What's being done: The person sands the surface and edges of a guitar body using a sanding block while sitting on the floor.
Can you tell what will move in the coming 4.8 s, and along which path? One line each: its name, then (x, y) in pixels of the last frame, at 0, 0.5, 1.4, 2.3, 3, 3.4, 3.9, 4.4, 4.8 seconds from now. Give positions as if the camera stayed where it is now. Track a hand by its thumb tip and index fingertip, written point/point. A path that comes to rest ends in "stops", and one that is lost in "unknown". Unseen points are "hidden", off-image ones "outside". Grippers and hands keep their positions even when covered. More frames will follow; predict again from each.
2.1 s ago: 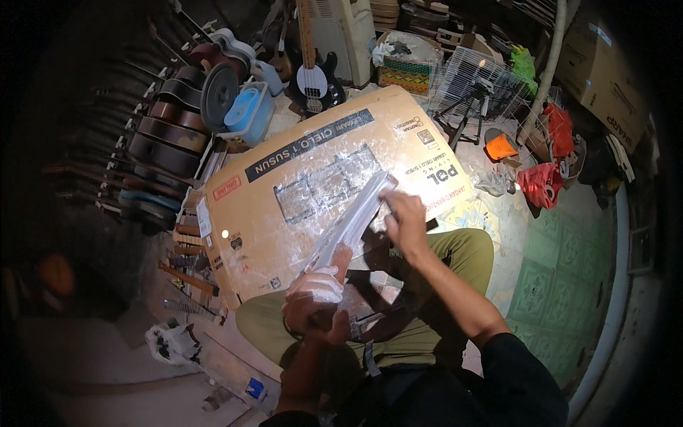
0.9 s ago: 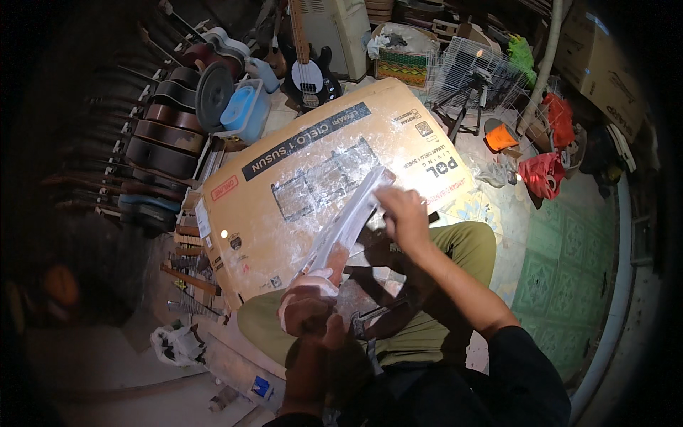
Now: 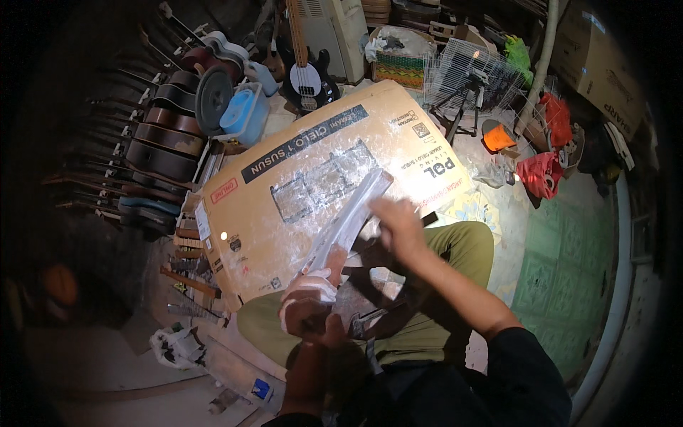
sheet of sandpaper: (374, 206) (350, 231) (409, 199) (345, 227) (348, 232) (381, 179) (394, 180) hidden hidden
left hand: (335, 312)/(317, 302) (327, 310)/(311, 300) (328, 316)/(309, 304) (332, 310)/(316, 300) (337, 309)/(320, 300) (334, 309)/(316, 299) (327, 332)/(311, 318) (323, 345)/(305, 332) (322, 342)/(304, 328)
right hand: (381, 229)/(365, 213) (370, 237)/(353, 223) (409, 210)/(401, 195) (366, 236)/(353, 214) (363, 232)/(352, 215) (368, 210)/(371, 208) (406, 192)/(390, 171) (380, 253)/(348, 222) (376, 259)/(345, 229)

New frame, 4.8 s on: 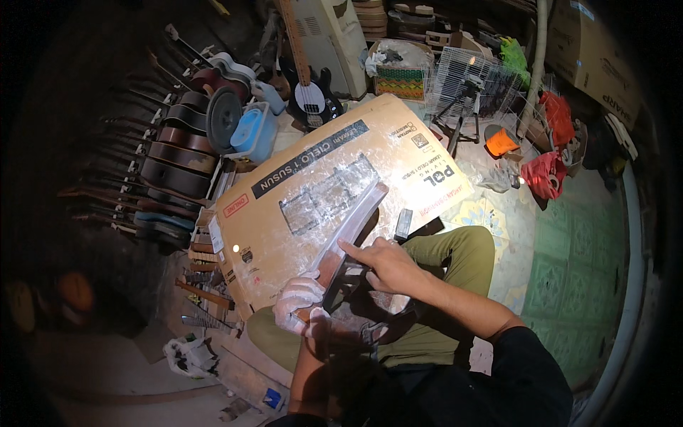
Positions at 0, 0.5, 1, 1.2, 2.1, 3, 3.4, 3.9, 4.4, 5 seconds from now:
dusty wooden guitar body: (337, 247) (342, 246) (336, 249) (332, 253) (326, 261) (315, 262) (317, 263) (323, 265) (318, 260) (323, 251)
sheet of sandpaper: hidden hidden (377, 231) (341, 251) (337, 258) (331, 277) (339, 256) (347, 306) (331, 266) (336, 244)
left hand: (320, 339)/(303, 326) (325, 326)/(307, 313) (307, 339)/(284, 331) (313, 315)/(290, 314) (319, 302)/(297, 315) (323, 307)/(303, 313) (326, 312)/(306, 318) (332, 313)/(311, 318) (303, 304)/(283, 309) (281, 287)/(264, 274)
right hand: (376, 264)/(345, 236) (385, 256)/(355, 225) (387, 243)/(372, 225) (357, 283)/(333, 262) (360, 293)/(332, 277) (362, 301)/(329, 287) (365, 282)/(333, 267) (372, 312)/(338, 297) (363, 295)/(333, 274) (347, 284)/(329, 256)

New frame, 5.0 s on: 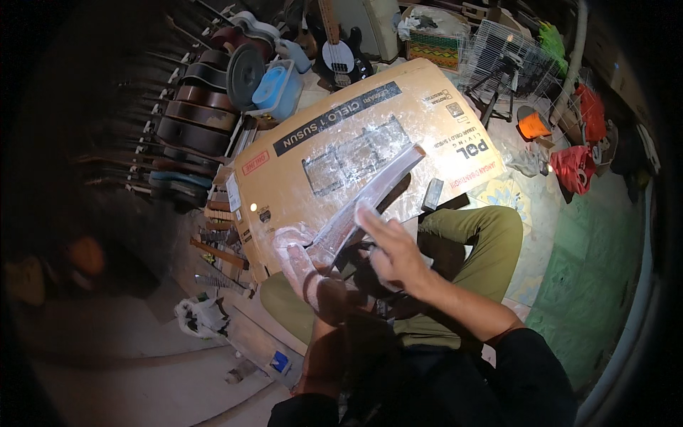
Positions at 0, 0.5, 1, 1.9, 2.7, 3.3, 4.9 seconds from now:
dusty wooden guitar body: (350, 218) (352, 213) (361, 207) (355, 209) (346, 213) (352, 200) (370, 166)
sheet of sandpaper: (363, 210) (335, 233) (393, 161) (400, 148) (361, 198) (432, 139) (321, 203)
gray sanding block: (432, 194) (432, 194) (432, 194) (432, 194) (432, 194) (432, 194) (379, 200)
left hand: (301, 254)/(282, 240) (269, 240)/(297, 235) (291, 238)/(303, 235) (286, 239)/(296, 240) (293, 247)/(304, 250) (282, 224)/(292, 233) (299, 211)/(283, 196)
right hand: (371, 254)/(355, 222) (360, 265)/(342, 229) (394, 202)/(380, 172) (399, 184)/(386, 157) (383, 214)/(361, 189) (432, 157)/(427, 149) (401, 197)/(363, 179)

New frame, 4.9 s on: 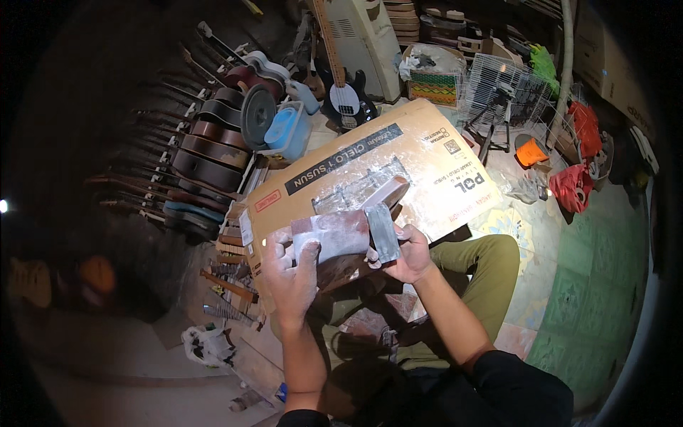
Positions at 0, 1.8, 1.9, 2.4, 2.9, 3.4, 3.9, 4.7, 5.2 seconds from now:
dusty wooden guitar body: (374, 203) (377, 206) (376, 205) (369, 206) (344, 236) (340, 231) (331, 239) (342, 240) (348, 239)
sheet of sandpaper: (331, 236) (338, 240) (343, 243) (335, 241) (317, 275) (308, 265) (310, 268) (356, 287) (362, 289)
gray sanding block: (382, 233) (345, 213) (346, 217) (363, 237) (377, 218) (394, 190) (398, 195) (394, 220) (428, 188)
left hand: (312, 242)/(298, 228) (319, 241)/(299, 233) (327, 243)/(314, 235) (322, 251)/(315, 240) (327, 267)/(312, 265) (327, 255)/(306, 254) (339, 266)/(320, 275) (361, 284)/(341, 292) (367, 283)/(349, 286)
right hand: (402, 231)/(368, 216) (364, 236)/(344, 205) (357, 245)/(346, 213) (351, 254)/(354, 222) (379, 229)/(375, 207) (396, 203)/(395, 182) (397, 213)/(395, 193) (400, 221)/(401, 198) (419, 204)/(420, 187)

